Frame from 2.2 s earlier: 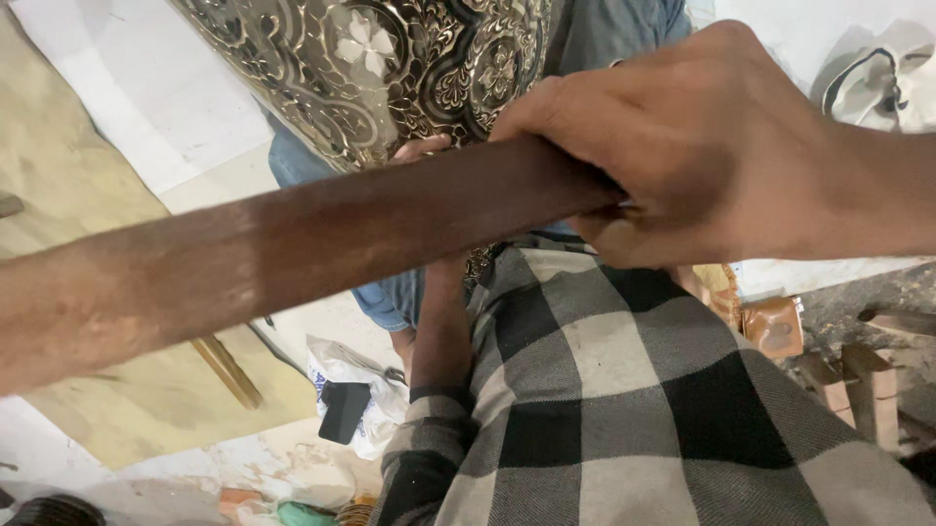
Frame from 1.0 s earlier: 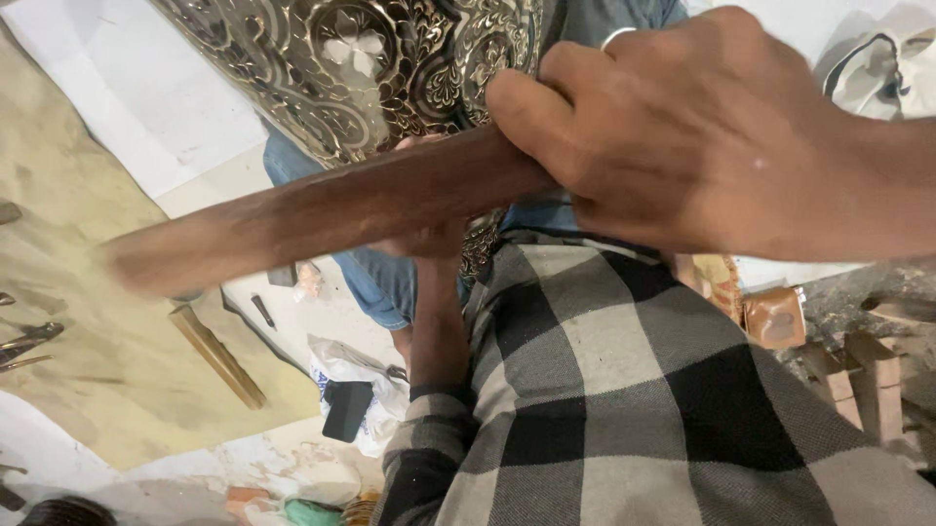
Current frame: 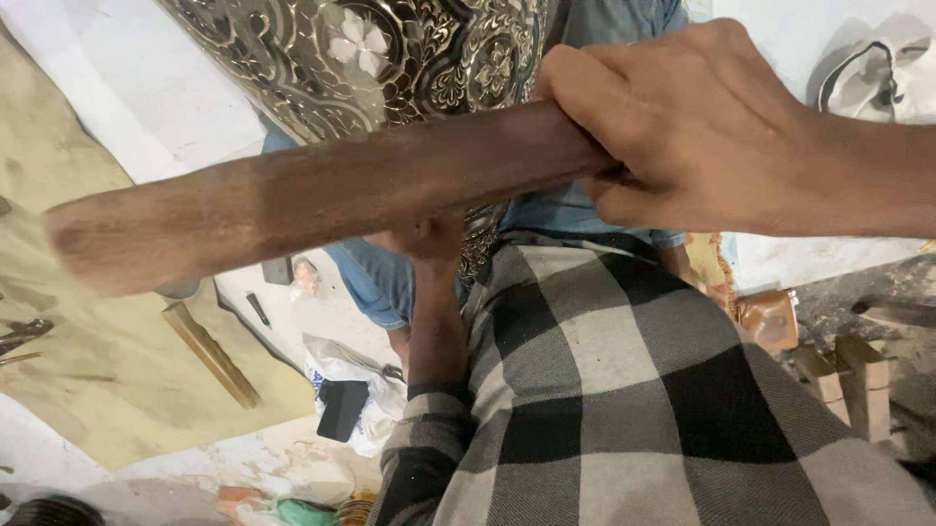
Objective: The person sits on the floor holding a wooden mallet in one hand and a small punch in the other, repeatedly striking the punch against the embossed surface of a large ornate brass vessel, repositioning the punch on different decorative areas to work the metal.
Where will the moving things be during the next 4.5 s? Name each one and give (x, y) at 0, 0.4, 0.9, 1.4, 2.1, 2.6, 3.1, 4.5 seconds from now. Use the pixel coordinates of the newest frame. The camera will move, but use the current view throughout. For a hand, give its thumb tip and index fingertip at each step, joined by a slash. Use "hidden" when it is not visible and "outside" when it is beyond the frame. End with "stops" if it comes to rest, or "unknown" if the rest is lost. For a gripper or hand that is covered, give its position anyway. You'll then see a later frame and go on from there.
wooden mallet stick: (344, 187) (399, 164) (427, 135) (410, 129) (326, 43) (465, 35) (330, 213) (363, 208)
small dark metal punch: hidden hidden hidden hidden (428, 145) (383, 142) hidden hidden
left hand: (432, 175)/(424, 168) (431, 162)/(421, 155) (416, 170)/(420, 156) (415, 169)/(424, 146) (421, 143)/(418, 128) (410, 144)/(382, 132) (411, 180)/(411, 154) (430, 185)/(405, 152)
right hand: (586, 167)/(562, 103) (611, 158)/(611, 108) (661, 148)/(656, 91) (618, 137)/(595, 67) (568, 129)/(563, 50) (540, 148)/(557, 82) (576, 162)/(506, 98) (560, 159)/(542, 97)

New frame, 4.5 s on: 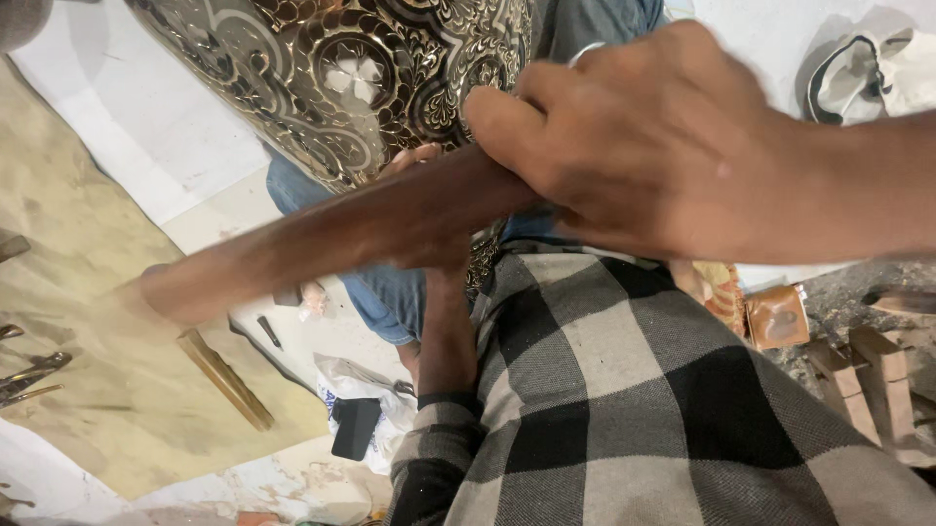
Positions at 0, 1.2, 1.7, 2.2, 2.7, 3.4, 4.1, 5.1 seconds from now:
wooden mallet stick: (366, 226) (360, 204) (319, 69) (305, 168) (461, 38) (343, 156) (288, 264) (333, 279)
small dark metal punch: hidden hidden (422, 152) (402, 153) (379, 155) hidden hidden (399, 188)
left hand: (431, 201)/(405, 170) (447, 183)/(437, 180) (413, 176)/(404, 134) (423, 175)/(425, 157) (412, 154)/(380, 135) (401, 164)/(390, 169) (442, 161)/(421, 165) (443, 178)/(420, 164)
right hand: (555, 168)/(532, 110) (604, 153)/(590, 102) (604, 144)/(586, 79) (588, 143)/(566, 75) (555, 159)/(561, 110) (574, 148)/(530, 83) (522, 162)/(440, 119) (478, 184)/(467, 130)

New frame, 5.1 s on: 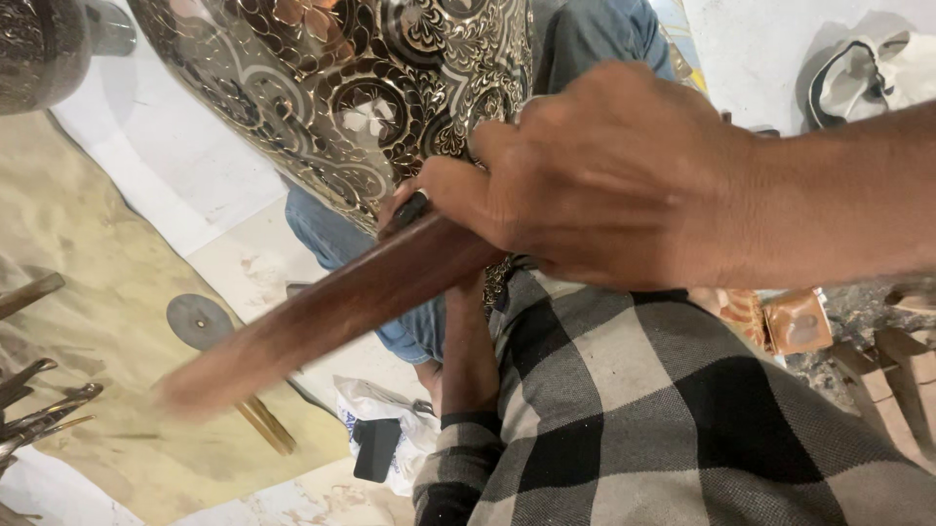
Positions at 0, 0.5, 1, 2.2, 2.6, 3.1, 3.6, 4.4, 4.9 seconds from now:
wooden mallet stick: (351, 302) (402, 238) (385, 264) (394, 203) (262, 281) (408, 114) (380, 267) (297, 308) (348, 279)
small dark metal punch: (409, 210) (418, 203) (426, 196) hidden hidden (431, 197) (424, 197) stops
left hand: (452, 199)/(429, 186) (448, 201)/(428, 181) (455, 199)/(420, 173) (460, 186)/(441, 200) (461, 190)/(453, 202) (445, 180)/(435, 170) (474, 197)/(440, 185) (461, 210)/(410, 194) (442, 229)/(403, 187)
right hand: (486, 205)/(473, 155) (558, 163)/(574, 123) (541, 177)/(565, 135) (574, 143)/(571, 91) (508, 186)/(454, 140) (579, 164)/(556, 105) (559, 164)/(537, 137) (541, 224)/(511, 181) (531, 192)/(524, 151)

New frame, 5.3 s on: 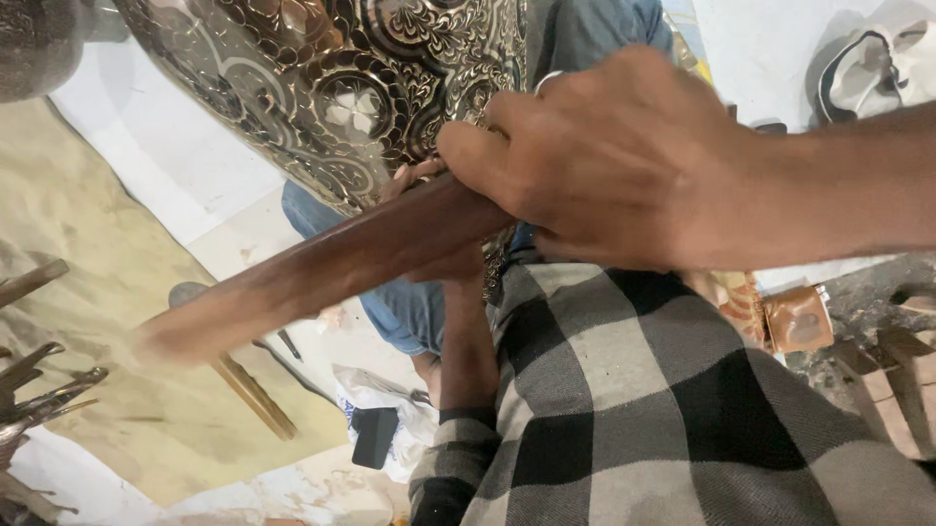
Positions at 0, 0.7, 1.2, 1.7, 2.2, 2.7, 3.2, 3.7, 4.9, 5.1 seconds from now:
wooden mallet stick: (339, 263) (364, 222) (381, 214) (288, 243) (548, 75) (560, 111) (716, 102) (556, 120) (566, 122) (571, 122)
small dark metal punch: hidden hidden hidden hidden (402, 158) (485, 154) (455, 147) hidden (466, 155) (473, 152)
left hand: (444, 196)/(399, 176) (444, 190)/(436, 184) (447, 186)/(440, 181) (464, 188)/(448, 189) (440, 169)/(430, 154) (437, 183)/(470, 134) (416, 177)/(443, 124) (421, 194)/(443, 142) (424, 204)/(446, 136) (430, 202)/(455, 135)
right hand: (529, 184)/(519, 140) (552, 148)/(522, 105) (559, 151)/(561, 113) (542, 171)/(514, 119) (554, 155)/(581, 146) (589, 183)/(615, 166) (638, 140)/(650, 109) (659, 142)/(659, 93) (642, 160)/(660, 136) (643, 163)/(660, 140)

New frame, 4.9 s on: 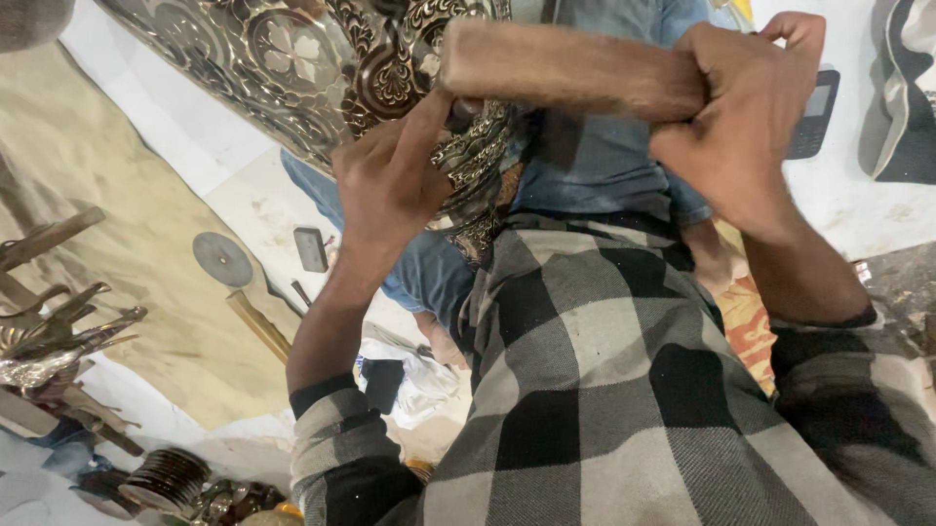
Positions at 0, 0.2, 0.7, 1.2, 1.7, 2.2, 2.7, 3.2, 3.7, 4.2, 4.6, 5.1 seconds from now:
wooden mallet stick: (578, 70) (585, 70) (612, 94) (693, 51) (753, 39) (554, 95) (641, 68) (577, 100) (678, 100) (590, 107) (601, 102) (560, 126)
small dark metal punch: (462, 108) (468, 105) (472, 109) (452, 99) (454, 98) (481, 123) (466, 115) (473, 113) (481, 117) (488, 118) stops
left hand: (421, 162)/(437, 87) (425, 159)/(445, 85) (422, 154)/(450, 87) (402, 142)/(432, 76) (403, 143)/(435, 76) (412, 154)/(461, 107) (409, 157)/(448, 94) (414, 150)/(453, 98) (413, 146)/(460, 93) (416, 144)/(463, 92) (414, 150)/(464, 97) (421, 123)/(478, 101)
right hand: (663, 115)/(684, 86) (665, 117)/(685, 90) (654, 156)/(666, 133) (640, 109)/(667, 120) (656, 104)/(674, 89) (610, 159)/(625, 123) (635, 121)/(645, 123) (637, 149)/(653, 143) (620, 166)/(630, 148) (605, 160)/(624, 147) (598, 160)/(614, 153) (592, 163)/(611, 152)

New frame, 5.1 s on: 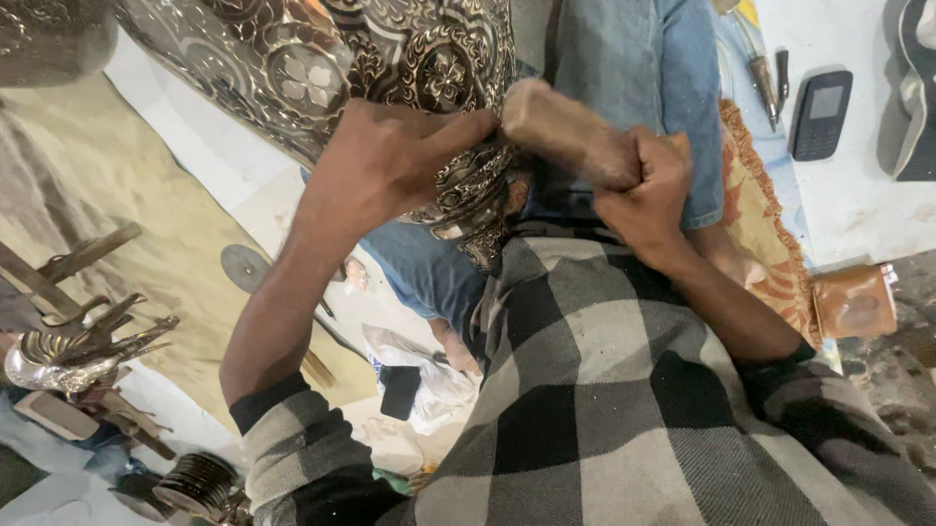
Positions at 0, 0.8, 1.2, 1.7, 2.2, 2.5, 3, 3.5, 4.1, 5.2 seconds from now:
wooden mallet stick: (570, 134) (684, 80) (569, 114) (630, 84) (684, 97) (548, 104) (650, 105) (544, 109) (651, 121) (684, 113)
small dark metal punch: (494, 136) (485, 124) (487, 111) (499, 131) (489, 134) (488, 132) (492, 136) (482, 135) (491, 136) (494, 134)
left hand: (432, 136)/(486, 113) (425, 144)/(477, 99) (419, 144)/(469, 98) (409, 131)/(486, 115) (424, 136)/(486, 112) (425, 131)/(493, 110) (428, 141)/(493, 111) (422, 131)/(492, 114) (423, 138)/(495, 114) (425, 136)/(497, 107)
right hand: (603, 169)/(622, 158) (611, 146)/(646, 139) (601, 178)/(611, 163) (589, 170)/(617, 155) (577, 162)/(594, 160) (566, 168)/(579, 156) (567, 155)/(591, 130) (564, 159)/(577, 154) (552, 158)/(572, 141) (554, 154)/(575, 147)

